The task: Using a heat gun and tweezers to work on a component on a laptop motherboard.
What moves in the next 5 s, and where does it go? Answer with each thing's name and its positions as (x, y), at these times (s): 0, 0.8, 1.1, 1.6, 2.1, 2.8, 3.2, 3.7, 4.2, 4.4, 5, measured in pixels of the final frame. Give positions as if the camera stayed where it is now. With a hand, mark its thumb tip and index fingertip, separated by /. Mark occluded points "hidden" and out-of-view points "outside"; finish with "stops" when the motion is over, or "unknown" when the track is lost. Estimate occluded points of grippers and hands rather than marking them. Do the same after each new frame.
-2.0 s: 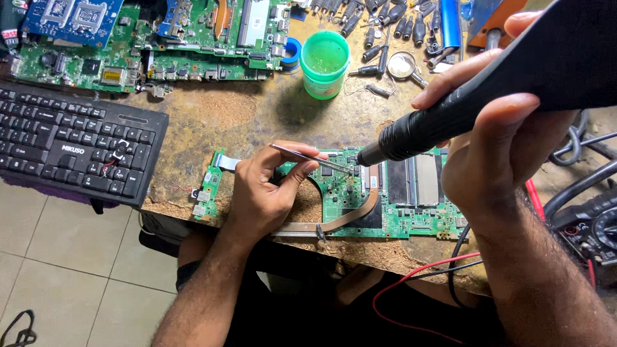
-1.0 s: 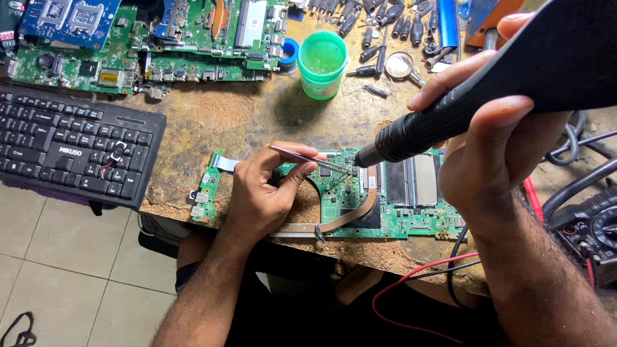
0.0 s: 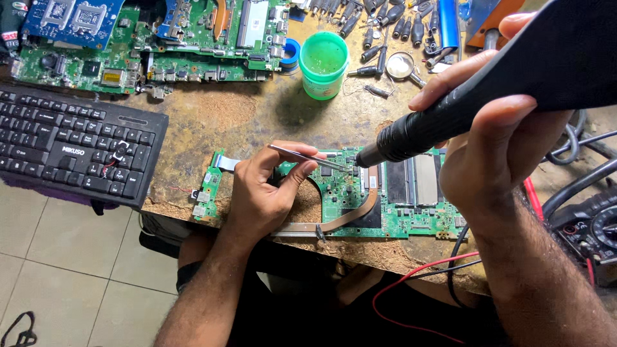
black heat gun: (492, 93) (491, 92) (490, 92) (490, 93) (492, 92) (496, 93) (498, 93) (498, 93) (502, 92) (500, 91) (508, 80)
metal tweezers: (310, 158) (312, 161) (311, 160) (312, 160) (310, 160) (277, 147) (279, 146) (280, 147) (297, 155) (304, 155) (312, 152)
left hand: (314, 163)/(312, 154) (315, 165)/(317, 160) (315, 164)/(317, 158) (315, 164)/(317, 159) (315, 164)/(316, 158) (286, 149)/(283, 148) (284, 150)/(283, 154) (286, 149)/(284, 152) (305, 157)/(303, 153) (310, 157)/(308, 152) (318, 156)/(315, 150)
right hand: (516, 100)/(501, 37) (513, 101)/(501, 40) (515, 104)/(502, 42) (516, 101)/(501, 39) (516, 103)/(502, 38) (518, 102)/(504, 37) (520, 100)/(503, 37) (518, 100)/(504, 38) (513, 100)/(500, 36) (513, 96)/(499, 35) (502, 90)/(491, 35)

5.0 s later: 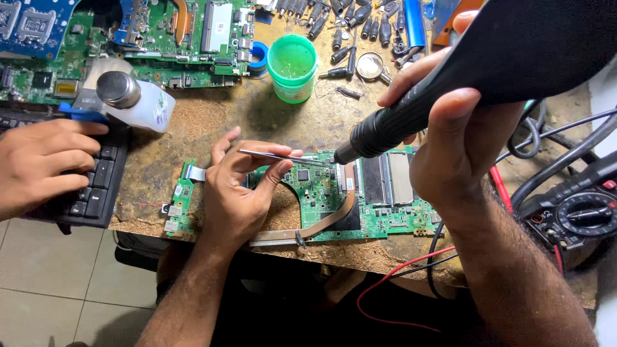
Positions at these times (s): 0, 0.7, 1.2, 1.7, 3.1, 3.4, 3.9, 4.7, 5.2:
black heat gun: (468, 82) (457, 86) stops
right hand: (461, 94)/(451, 36) (459, 103)/(449, 45) (457, 103)/(448, 50) (458, 100)/(453, 45) (451, 105)/(447, 45) (452, 104)/(447, 43) (452, 105)/(442, 47) (452, 107)/(448, 46) (453, 105)/(444, 50)

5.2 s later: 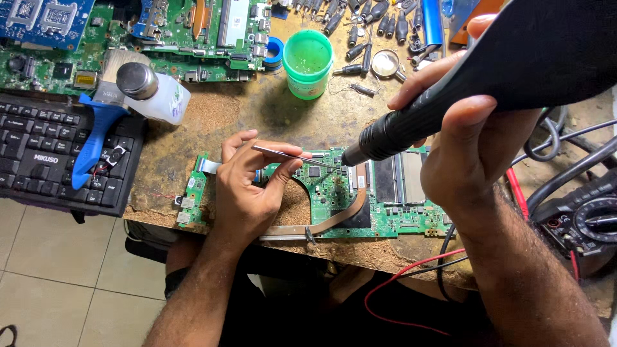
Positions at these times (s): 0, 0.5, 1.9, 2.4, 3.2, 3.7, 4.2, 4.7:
black heat gun: (476, 86) (478, 84) (479, 88) (467, 100) (445, 116) (450, 114) (452, 110) (447, 115)
metal tweezers: (296, 157) (295, 156) (290, 155) (281, 170) (279, 196) (281, 197) (286, 177) (290, 185)
left hand: (301, 159)/(298, 155) (300, 157)/(297, 154) (295, 156)/(297, 155) (287, 171)/(290, 168) (289, 200)/(289, 191) (290, 200)/(292, 192) (290, 178)/(294, 175) (296, 187)/(298, 181)
right hand: (477, 102)/(466, 47) (488, 99)/(482, 33) (466, 110)/(460, 47) (471, 123)/(457, 55) (466, 132)/(456, 78) (466, 122)/(437, 98) (485, 131)/(475, 69) (465, 115)/(447, 72)

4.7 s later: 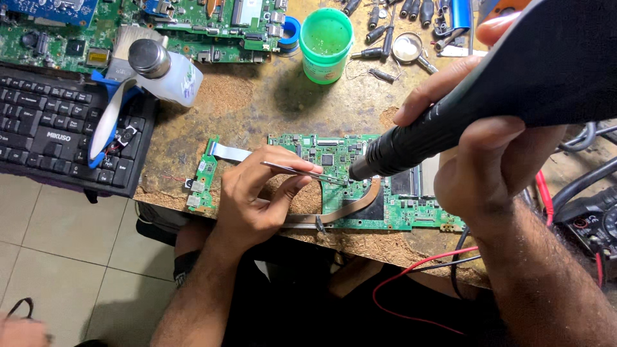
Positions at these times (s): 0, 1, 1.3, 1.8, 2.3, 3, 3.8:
right hand: (509, 99)/(486, 51) (497, 126)/(428, 114) (499, 119)/(445, 90) (502, 120)/(455, 78) (494, 123)/(429, 108) (500, 116)/(446, 88) (507, 116)/(485, 47)

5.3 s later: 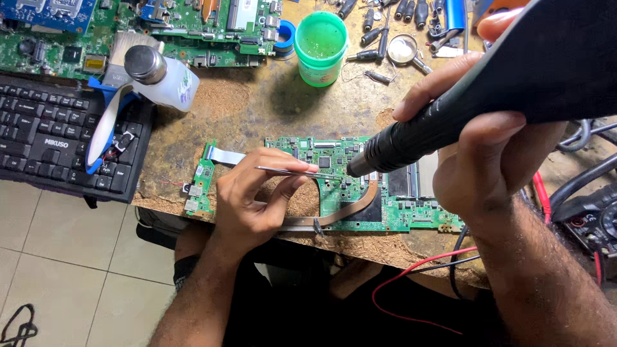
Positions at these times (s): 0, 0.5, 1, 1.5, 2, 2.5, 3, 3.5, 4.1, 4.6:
right hand: (509, 113)/(491, 53) (506, 114)/(483, 50) (503, 123)/(461, 60) (496, 123)/(434, 91) (504, 108)/(473, 55) (503, 122)/(443, 77) (502, 119)/(481, 46) (503, 119)/(477, 52) (500, 114)/(463, 58) (491, 120)/(463, 61)

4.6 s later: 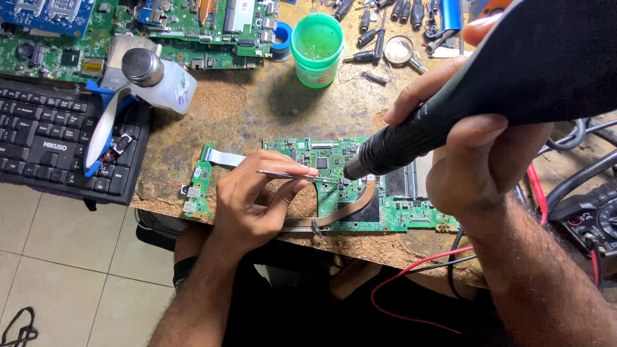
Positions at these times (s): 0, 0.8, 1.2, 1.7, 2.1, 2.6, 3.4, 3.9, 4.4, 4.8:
black heat gun: (478, 98) (465, 101) (458, 105) (459, 105) (460, 105) (461, 104) stops
right hand: (482, 120)/(457, 61) (469, 123)/(429, 100) (462, 131)/(406, 111) (458, 126)/(406, 113) (460, 126)/(408, 105) (460, 130)/(428, 76) (465, 126)/(413, 101) (462, 124)/(424, 88) (465, 127)/(412, 112) (464, 125)/(416, 98)

